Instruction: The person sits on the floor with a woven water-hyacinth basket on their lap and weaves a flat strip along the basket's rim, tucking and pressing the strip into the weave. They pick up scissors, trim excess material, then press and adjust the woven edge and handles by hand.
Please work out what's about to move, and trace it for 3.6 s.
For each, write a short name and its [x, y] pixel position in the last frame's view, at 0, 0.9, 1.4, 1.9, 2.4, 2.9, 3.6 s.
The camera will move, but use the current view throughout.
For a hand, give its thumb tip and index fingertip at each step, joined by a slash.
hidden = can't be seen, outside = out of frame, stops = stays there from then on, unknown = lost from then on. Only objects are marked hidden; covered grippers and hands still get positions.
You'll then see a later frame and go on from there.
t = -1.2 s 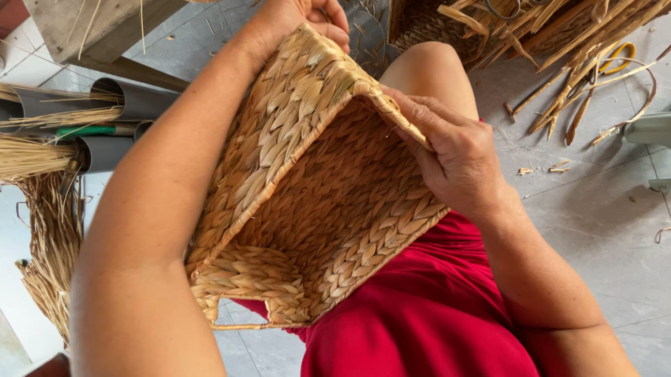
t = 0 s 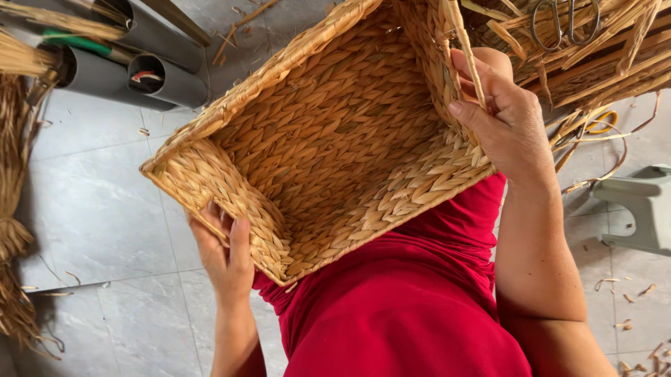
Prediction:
woven water-hyacinth basket: [323, 141] [320, 124] [312, 129] [313, 129] [316, 131] [319, 135] [323, 131]
left hand: [232, 221]/[192, 187] [220, 159]/[217, 151] [218, 161]/[211, 143] [218, 164]/[206, 141] [221, 174]/[208, 151] [220, 189]/[190, 159] [218, 191]/[203, 168]
right hand: [452, 106]/[461, 55] [446, 105]/[457, 56] [442, 106]/[451, 59] [441, 106]/[452, 62] [448, 112]/[461, 68] [457, 123]/[472, 83] [459, 116]/[473, 79]

